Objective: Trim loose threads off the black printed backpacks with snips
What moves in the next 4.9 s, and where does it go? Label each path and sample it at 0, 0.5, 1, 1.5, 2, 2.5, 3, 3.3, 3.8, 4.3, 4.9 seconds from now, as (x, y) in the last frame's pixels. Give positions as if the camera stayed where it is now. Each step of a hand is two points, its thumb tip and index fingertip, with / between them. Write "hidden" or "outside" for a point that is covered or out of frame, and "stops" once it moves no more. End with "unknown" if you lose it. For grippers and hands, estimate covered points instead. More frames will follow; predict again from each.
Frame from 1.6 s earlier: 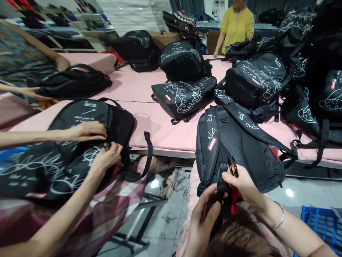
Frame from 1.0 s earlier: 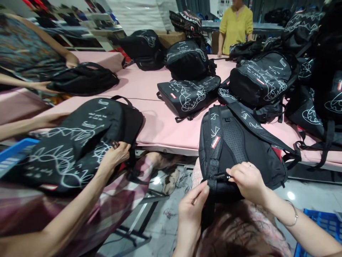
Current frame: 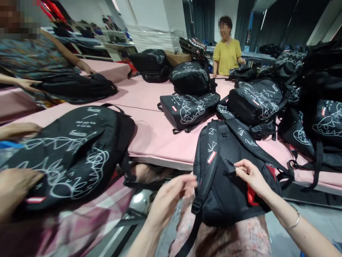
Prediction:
black printed backpack: (231, 171) (226, 173) (224, 170) (222, 170) (220, 167) (217, 163) (212, 160) stops
thread snips with red tassel: (234, 168) (222, 156) (219, 156) (218, 156) (217, 151) (208, 149) (207, 148) (202, 149) (196, 152) (207, 143) (206, 143)
left hand: (182, 184)/(190, 182) (210, 163)/(213, 157) (211, 164)/(212, 158) (206, 164)/(212, 158) (206, 169)/(209, 160) (198, 170)/(203, 163) (193, 167)/(199, 160) (193, 166)/(199, 157) (195, 166)/(199, 158) (191, 163)/(196, 157) (191, 163)/(197, 158)
right hand: (236, 171)/(235, 169) (223, 157)/(225, 158) (221, 158)/(221, 158) (220, 158)/(221, 158) (218, 153)/(218, 151) (209, 151)/(209, 150) (208, 150)/(208, 149) (204, 151)/(203, 151) (196, 155)/(195, 155) (210, 143)/(205, 141) (209, 143)/(205, 142)

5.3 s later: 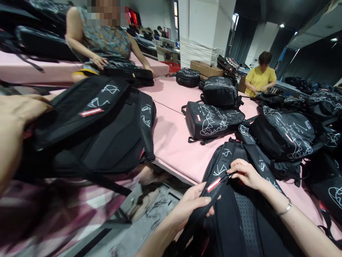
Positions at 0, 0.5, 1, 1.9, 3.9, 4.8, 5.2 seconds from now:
black printed backpack: (242, 204) (242, 205) (240, 208) (247, 215) (243, 214) (239, 227) (240, 233)
thread snips with red tassel: (229, 175) (223, 180) (231, 182) (245, 194) (325, 241) outside outside
left hand: (213, 200)/(218, 192) (217, 200)/(220, 189) (223, 200)/(225, 181) (244, 201)/(236, 178) unknown
right hand: (232, 177)/(228, 173) (226, 182)/(222, 179) (239, 185)/(233, 179) (256, 201)/(248, 191) (314, 239)/(312, 245) outside outside

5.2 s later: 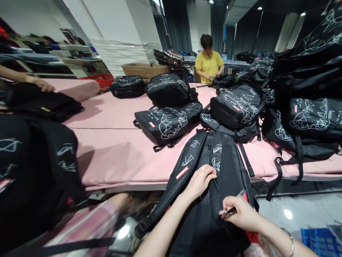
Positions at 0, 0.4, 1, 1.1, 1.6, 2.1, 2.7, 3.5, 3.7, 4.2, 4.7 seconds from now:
black printed backpack: (209, 194) (205, 194) (209, 192) (211, 190) (209, 190) (204, 194) (205, 194) (204, 194) (205, 192) stops
thread snips with red tassel: (228, 212) (230, 174) (240, 175) (253, 180) (260, 216) (249, 215) (239, 205) (250, 201) (250, 229) (236, 226) (233, 194)
left hand: (215, 175)/(215, 177) (212, 175)/(211, 179) (207, 182)/(206, 190) (187, 190)/(189, 210) (231, 223)/(232, 208) (220, 210)/(222, 217) (222, 209)/(224, 217) (210, 200)/(215, 214) (213, 194)/(217, 201) (217, 189)/(211, 191) (218, 190)/(211, 193)
right hand: (221, 217)/(227, 217) (233, 179)/(231, 176) (243, 177)/(243, 175) (252, 184)/(250, 181) (248, 237)/(245, 223) (239, 232)/(234, 213) (240, 206)/(243, 204) (248, 211)/(242, 198) (240, 220)/(239, 213) (237, 218)/(233, 212) (239, 195)/(236, 190)

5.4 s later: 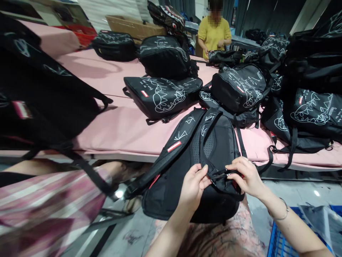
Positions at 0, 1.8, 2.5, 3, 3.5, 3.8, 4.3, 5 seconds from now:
thread snips with red tassel: (224, 173) hidden hidden (229, 183) (227, 179) (228, 180) (246, 172) (233, 179)

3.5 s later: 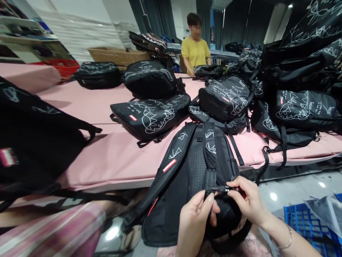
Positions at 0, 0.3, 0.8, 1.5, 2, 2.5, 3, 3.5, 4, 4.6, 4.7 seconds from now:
thread snips with red tassel: (224, 188) (225, 189) (240, 178) (229, 187) (229, 188) (246, 174) (241, 193) (232, 188) (228, 193) (234, 196) (234, 192)
left hand: (215, 195)/(217, 209) (215, 193)/(217, 204) (226, 205)/(224, 195) (215, 195)/(217, 193) (217, 197)/(219, 195) (201, 190)/(211, 210) (215, 179)/(213, 190) (211, 177)/(210, 183) (219, 190)/(221, 187) (220, 186)/(220, 193) (224, 188)/(222, 193)
right hand: (229, 192)/(227, 190) (231, 191)/(229, 187) (225, 184)/(230, 183) (235, 191)/(232, 184) (235, 189)/(233, 187) (248, 179)/(245, 173) (237, 189)/(231, 191) (221, 189)/(223, 186) (222, 195)/(223, 194) (221, 197)/(226, 192) (223, 195)/(227, 189)

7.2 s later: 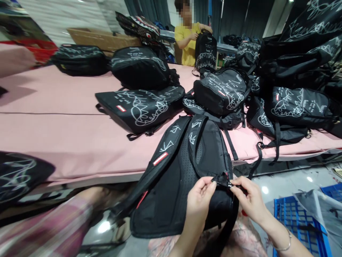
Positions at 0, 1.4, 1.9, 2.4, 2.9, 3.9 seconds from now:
black printed backpack: (186, 175) (208, 173) (209, 171) (208, 168) stops
thread snips with red tassel: (228, 184) hidden (187, 187) (187, 180) (187, 184) (190, 180)
left hand: (218, 183)/(217, 183) (163, 204)/(161, 197) (154, 182)/(155, 174) (161, 187)/(149, 181) (168, 192)/(170, 189) (167, 192)/(172, 189)

